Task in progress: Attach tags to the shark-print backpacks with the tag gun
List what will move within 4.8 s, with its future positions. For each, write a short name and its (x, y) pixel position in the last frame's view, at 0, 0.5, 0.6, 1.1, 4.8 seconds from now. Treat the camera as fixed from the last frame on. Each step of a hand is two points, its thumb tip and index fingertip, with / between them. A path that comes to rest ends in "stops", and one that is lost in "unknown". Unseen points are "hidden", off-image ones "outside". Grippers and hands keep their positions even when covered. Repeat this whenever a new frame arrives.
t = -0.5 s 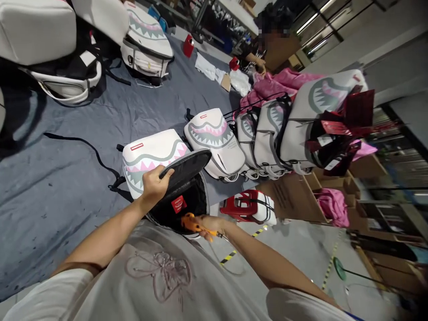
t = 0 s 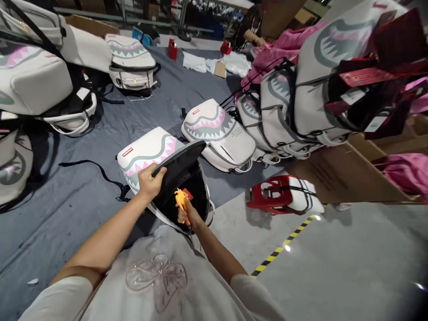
orange gun tool with metal nozzle: (181, 201) (181, 203) (181, 203) (215, 193) (198, 176)
white shark-print backpack: (164, 177) (167, 172) (167, 172) (164, 175) (236, 119)
white shark-print backpack: (12, 167) (12, 167) (12, 167) (12, 167) (107, 217)
left hand: (166, 165)/(156, 177) (170, 163)/(159, 173) (176, 167)/(164, 175) (168, 167)/(158, 174) (198, 204)/(196, 192)

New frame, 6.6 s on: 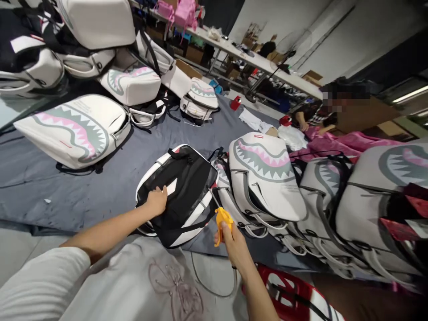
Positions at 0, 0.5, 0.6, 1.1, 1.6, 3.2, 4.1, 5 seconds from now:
orange gun tool with metal nozzle: (223, 219) (194, 180) (183, 198) (185, 203) hidden (203, 261) (179, 245) (183, 240)
white shark-print backpack: (177, 194) (177, 201) (174, 199) (175, 199) (177, 198) hidden (183, 193) (187, 191)
left hand: (165, 201)/(165, 185) (134, 185)/(138, 195) (132, 186)/(140, 196) (146, 185)/(155, 196) (172, 207)/(171, 193) unknown
right hand: (222, 221)/(216, 222) (191, 183)/(195, 186) (185, 192)/(187, 192) (188, 190)/(188, 189) unknown

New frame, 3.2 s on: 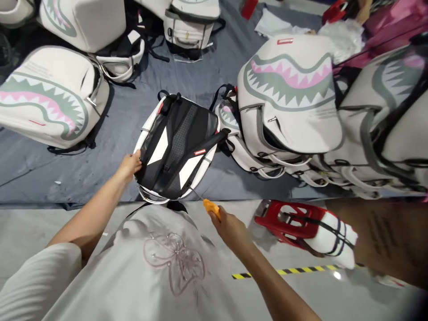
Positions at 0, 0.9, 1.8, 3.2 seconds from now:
orange gun tool with metal nozzle: (211, 208) (189, 198) (192, 193) (179, 222)
right hand: (212, 210)/(216, 211) (188, 203)/(192, 196) (190, 199)/(194, 192) (176, 235)/(180, 226)

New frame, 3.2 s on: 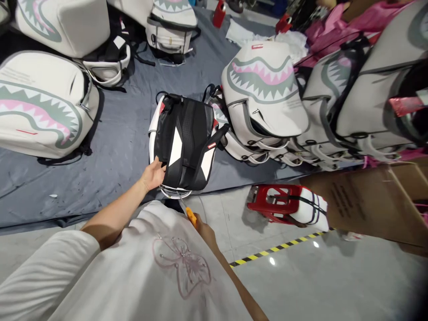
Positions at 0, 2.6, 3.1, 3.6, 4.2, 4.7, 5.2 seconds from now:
orange gun tool with metal nozzle: (191, 216) (208, 168) hidden hidden (208, 173) (187, 169) (187, 173)
white shark-print backpack: (184, 144) (202, 146) (203, 143) (190, 145) (189, 147) (192, 139) (188, 139)
left hand: (159, 155)/(167, 161) (201, 142)/(197, 138) (209, 146)/(208, 144) (194, 160)/(193, 155) (192, 146)/(191, 146) (195, 145)/(193, 147) (196, 146)/(196, 145)
right hand: (191, 228)/(192, 219) (209, 170)/(207, 170) unknown

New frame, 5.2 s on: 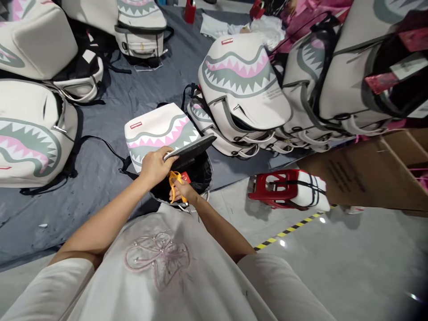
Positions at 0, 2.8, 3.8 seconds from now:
orange gun tool with metal nozzle: (175, 181) (218, 192) (188, 170)
white shark-print backpack: (167, 150) (177, 148) (174, 147)
left hand: (175, 157)/(175, 155) (136, 234)/(128, 237) (178, 148)/(171, 155)
right hand: (169, 175)/(171, 183) (219, 193)/(217, 194) (187, 166)/(186, 173)

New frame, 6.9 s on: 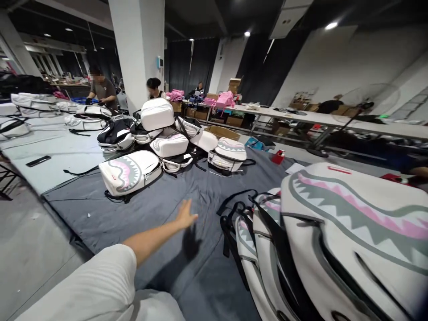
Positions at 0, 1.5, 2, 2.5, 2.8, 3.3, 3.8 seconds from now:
orange gun tool with metal nozzle: hidden (182, 282) (209, 291) (192, 295) (180, 298) (166, 258) (164, 219)
white shark-print backpack: (130, 173) (135, 195) (149, 205) (166, 217) (161, 220) (154, 219) (160, 220)
left hand: (197, 215)/(192, 199) (131, 231)/(137, 214) unknown

